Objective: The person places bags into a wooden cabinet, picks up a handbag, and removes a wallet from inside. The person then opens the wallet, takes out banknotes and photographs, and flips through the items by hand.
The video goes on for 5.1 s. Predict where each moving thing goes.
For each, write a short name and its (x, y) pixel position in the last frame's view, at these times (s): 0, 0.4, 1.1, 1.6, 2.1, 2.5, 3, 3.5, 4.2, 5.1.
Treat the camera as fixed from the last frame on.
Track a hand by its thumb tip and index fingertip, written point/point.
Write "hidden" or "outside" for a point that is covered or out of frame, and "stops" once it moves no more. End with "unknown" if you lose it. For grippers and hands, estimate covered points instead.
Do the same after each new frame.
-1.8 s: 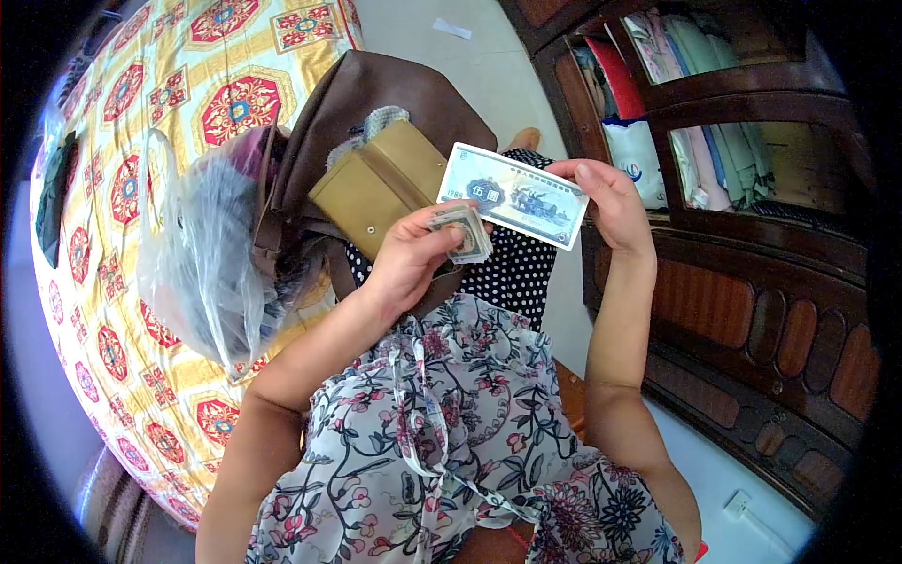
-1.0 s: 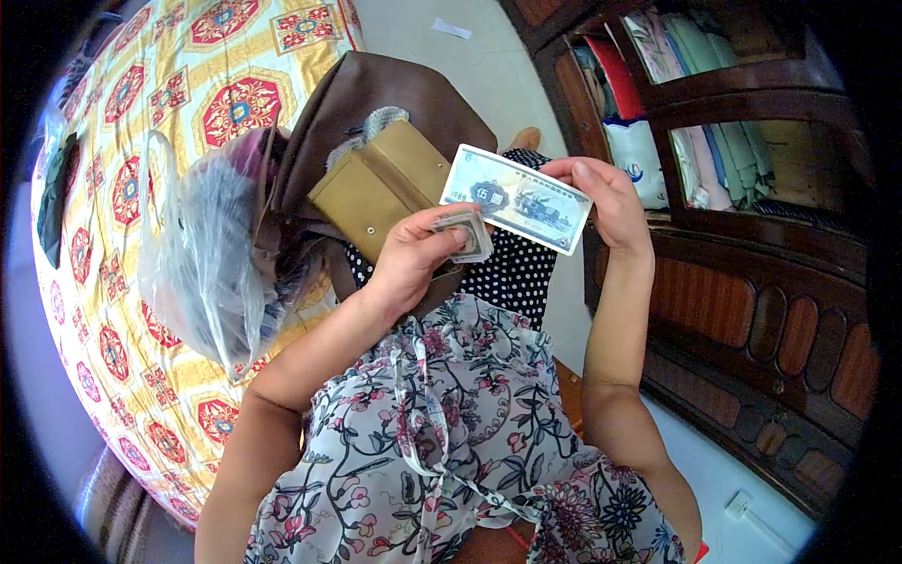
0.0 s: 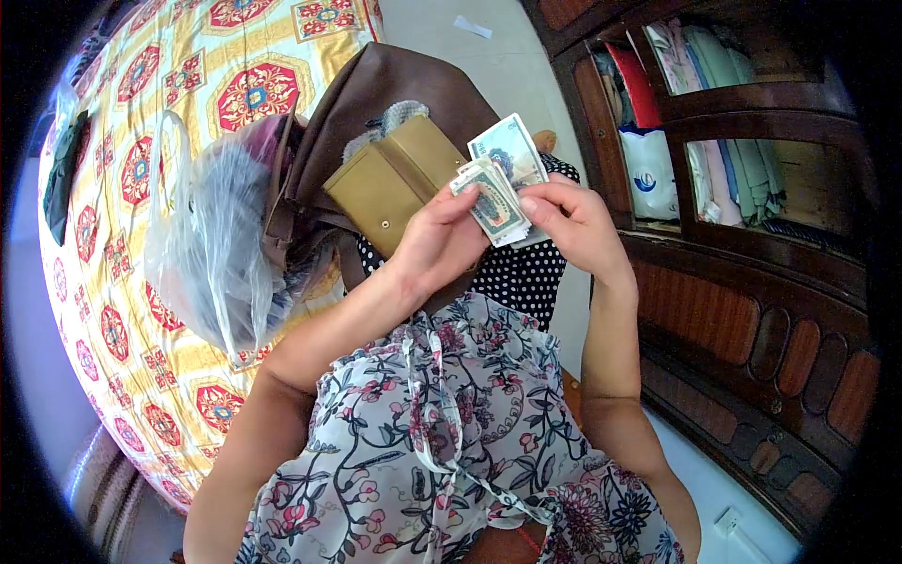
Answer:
stack of banknotes: (502, 188) (501, 190) (506, 194) (512, 185) (519, 197) (523, 191) (518, 188) (498, 180) (484, 190) (475, 204)
left hand: (475, 184)/(500, 163) (483, 195)/(503, 175) (474, 199)/(503, 172) (484, 196)/(504, 170) (485, 208)/(498, 180) (484, 221)/(487, 202) (491, 191)/(496, 167) (482, 183)/(490, 164) (453, 174)/(474, 147) (440, 158)/(471, 159)
right hand: (527, 206)/(521, 202) (522, 204)/(522, 202) (545, 179)/(537, 183) (536, 189)/(542, 188) (559, 180)/(551, 192) (563, 184)/(563, 194) (551, 179)/(547, 186) (527, 193)/(526, 189) (499, 198)/(497, 199) (488, 210)/(499, 166)

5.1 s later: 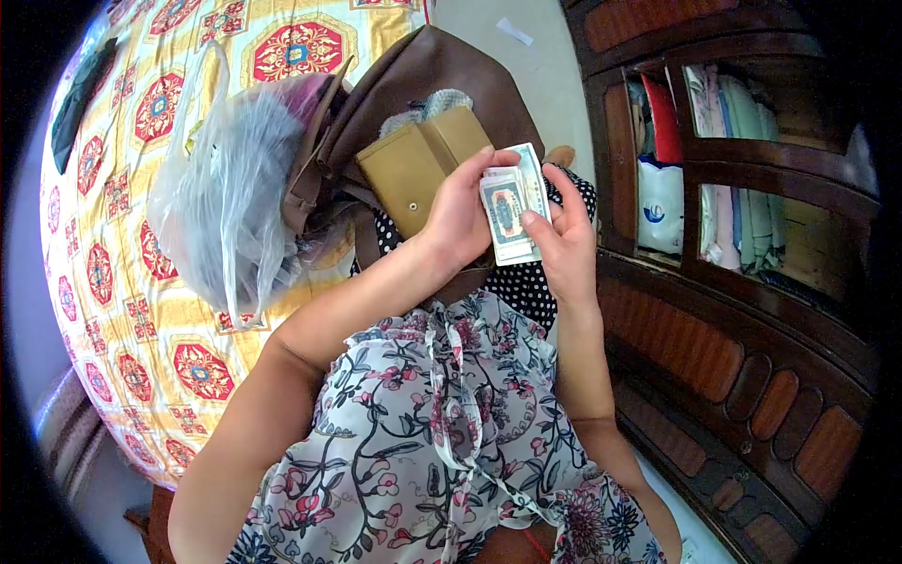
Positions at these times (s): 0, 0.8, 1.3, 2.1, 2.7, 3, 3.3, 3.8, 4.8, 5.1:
stack of banknotes: (514, 204) (531, 207) (527, 223) (542, 197) (469, 200) (478, 188) (508, 176) (484, 182) (451, 158) (453, 160)
tan leather wallet: (421, 168) (421, 168) (421, 168) (434, 185) (390, 194) (395, 190) (428, 179) (436, 191) stops
left hand: (490, 153)/(519, 161) (521, 207)/(537, 194) (528, 243)/(551, 230) (417, 228)/(456, 198) (377, 258)/(396, 236) (402, 266)/(419, 241) (445, 257)/(464, 234) (472, 179)/(467, 169) (457, 179)/(457, 161) (456, 180)/(457, 164)
right hand: (527, 214)/(543, 173) (535, 228)/(568, 178) (537, 219)/(523, 209) (544, 197)/(522, 190) (472, 200)/(453, 201) (477, 197)/(462, 194) (507, 181)/(490, 175) (486, 184)/(472, 189) (486, 167)/(496, 155) (504, 155)/(505, 150)

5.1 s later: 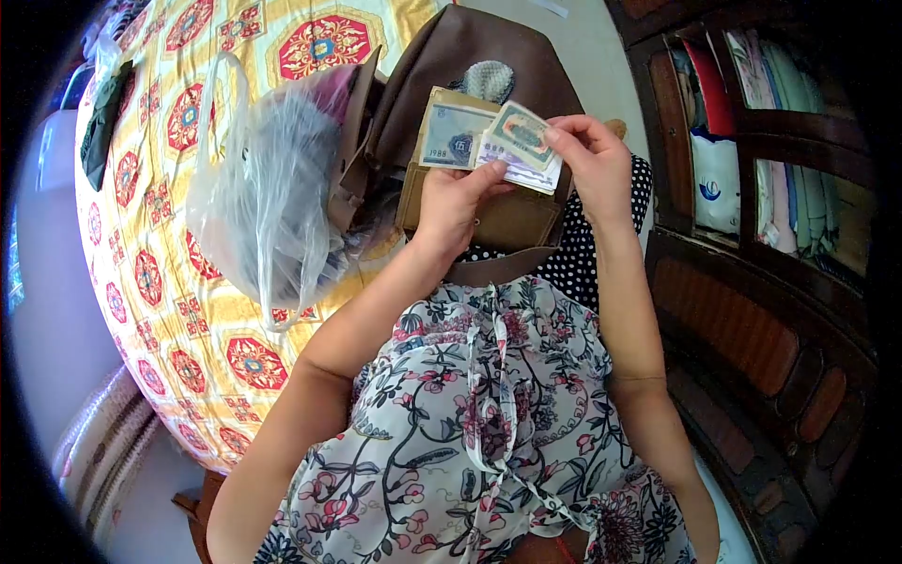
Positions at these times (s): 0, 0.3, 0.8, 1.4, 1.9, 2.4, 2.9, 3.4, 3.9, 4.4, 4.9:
left hand: (501, 164)/(501, 147) (503, 162)/(502, 144) (481, 145)/(500, 142) (484, 143)/(494, 138) (478, 138)/(497, 135) (472, 137)/(494, 133) (474, 137)/(496, 133) (486, 142)/(505, 139) (493, 148)/(499, 135) unknown
right hand: (549, 136)/(551, 129) (579, 124)/(572, 124) (552, 163)/(554, 158) (620, 126)/(618, 121) (629, 140)/(623, 127) (633, 143)/(628, 129) unknown

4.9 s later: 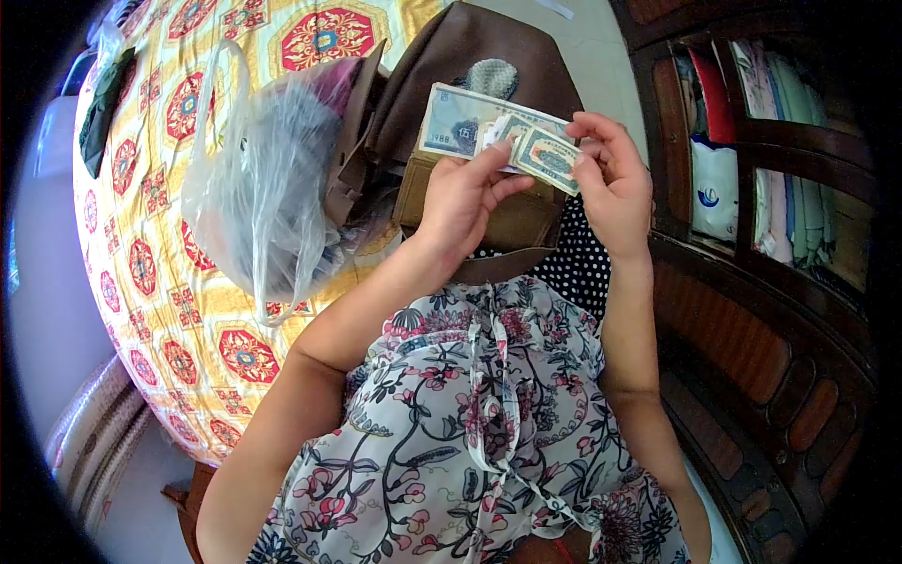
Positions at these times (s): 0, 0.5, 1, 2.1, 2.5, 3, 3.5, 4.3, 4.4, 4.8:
stack of banknotes: (500, 137) (497, 134) (502, 133) (504, 159) (512, 257) (494, 233) (539, 202) (546, 177) (587, 150) (561, 128)
right hand: (583, 158)/(579, 123) (572, 158)/(574, 161) (613, 157)/(602, 152) (558, 145)/(558, 125) (543, 183)/(521, 169) (537, 214)/(511, 214) (539, 204)/(515, 197) (552, 189)/(535, 184) (591, 161)/(576, 153) (567, 134)/(551, 130)

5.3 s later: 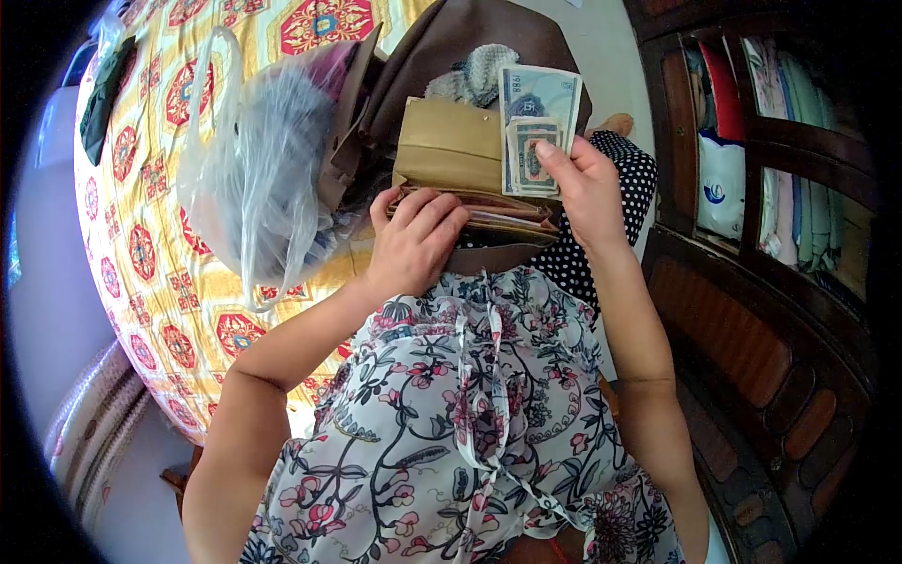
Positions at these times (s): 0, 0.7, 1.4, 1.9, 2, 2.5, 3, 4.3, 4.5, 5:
stack of banknotes: (537, 131) (463, 192) (447, 205) (449, 205) (449, 205) (475, 209) (471, 209) hidden hidden hidden
tan leather wallet: (472, 172) (472, 171) (470, 169) (471, 171) (471, 171) (467, 174) (468, 174) (475, 173) (466, 178) (458, 189)
left hand: (449, 235)/(463, 212) (452, 249)/(470, 216) (436, 258)/(457, 231) (440, 259)/(458, 228) (440, 259)/(458, 228) (436, 257)/(454, 226) (435, 258)/(454, 228) (478, 207)/(480, 204) (474, 218)/(475, 213) (459, 233)/(467, 226)
right hand: (545, 145)/(529, 142) (501, 199)/(497, 190) (501, 212)/(499, 209) (495, 209)/(499, 204) (492, 205)/(497, 201) (515, 193)/(517, 186) (514, 204)/(516, 200) (547, 226)/(547, 216) (537, 235)/(538, 224) (529, 246)/(533, 231)

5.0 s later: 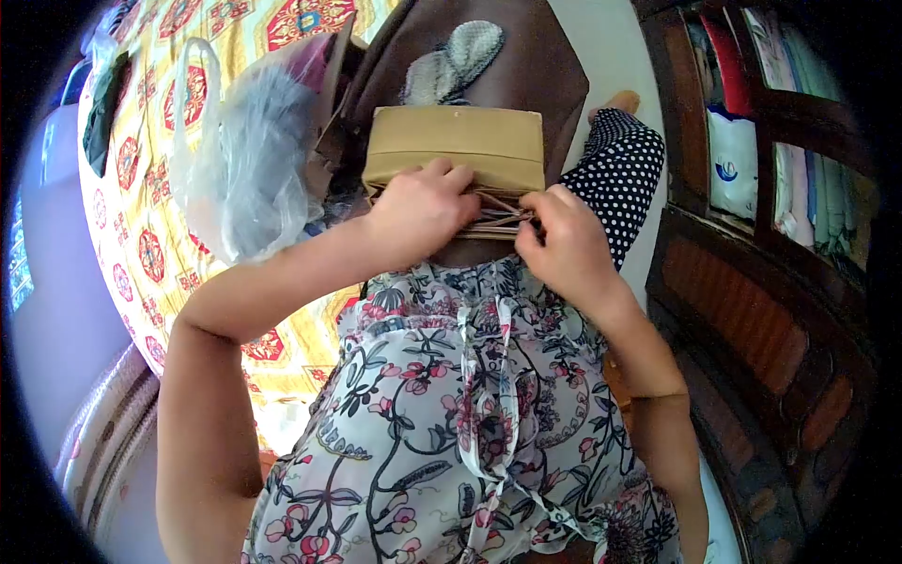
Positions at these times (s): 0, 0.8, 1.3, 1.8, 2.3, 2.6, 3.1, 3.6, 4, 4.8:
left hand: (455, 217)/(463, 209) (479, 225)/(471, 214) (414, 237)/(411, 214) (430, 244)/(441, 206) (411, 249)/(428, 223) (397, 224)/(405, 200) (411, 198)/(414, 176) (529, 222)/(525, 207) (530, 224)/(538, 203) (420, 247)/(434, 220)
right hand: (529, 227)/(532, 212) (539, 233)/(541, 216) (536, 236)/(539, 220) (531, 235)/(537, 219) (532, 233)/(536, 217) (532, 221)/(536, 207) (523, 221)/(527, 206) (533, 238)/(537, 224) (542, 230)/(544, 208) (526, 231)/(546, 227)

